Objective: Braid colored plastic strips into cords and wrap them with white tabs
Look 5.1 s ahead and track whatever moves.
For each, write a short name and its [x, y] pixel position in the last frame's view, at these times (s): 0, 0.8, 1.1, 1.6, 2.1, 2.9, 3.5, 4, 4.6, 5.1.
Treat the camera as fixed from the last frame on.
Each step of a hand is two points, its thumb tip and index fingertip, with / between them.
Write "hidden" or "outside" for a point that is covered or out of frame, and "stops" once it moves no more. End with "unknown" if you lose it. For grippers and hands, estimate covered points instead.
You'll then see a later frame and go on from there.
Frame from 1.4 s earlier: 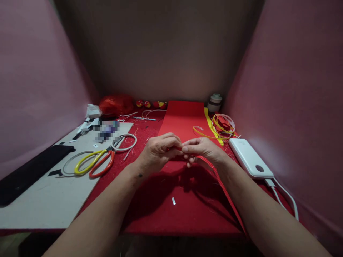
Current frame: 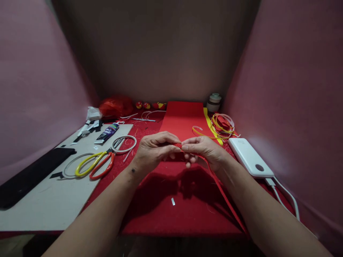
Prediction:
long red ribbed strip: [208, 168] [208, 169] [208, 173] [206, 174] [207, 175] [206, 178] stops

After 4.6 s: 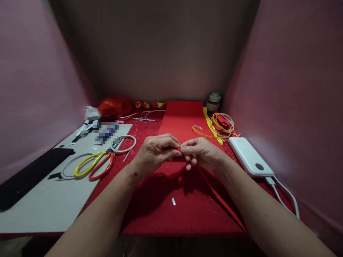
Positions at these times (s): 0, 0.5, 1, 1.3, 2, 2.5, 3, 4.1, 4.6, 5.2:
left hand: [182, 153]/[182, 153] [180, 150]/[181, 152] [181, 150]/[180, 148] [180, 149]/[179, 148] [179, 150]/[179, 152] [183, 150]/[181, 150] [183, 149]/[183, 149] [180, 151]/[181, 148] [182, 151]/[181, 153] [182, 147]/[181, 146]

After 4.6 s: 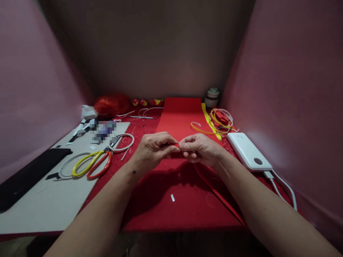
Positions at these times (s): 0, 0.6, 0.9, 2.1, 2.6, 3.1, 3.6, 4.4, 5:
left hand: [179, 148]/[178, 149] [180, 144]/[178, 142] [177, 147]/[178, 148] [177, 144]/[176, 143] [177, 146]/[178, 147] stops

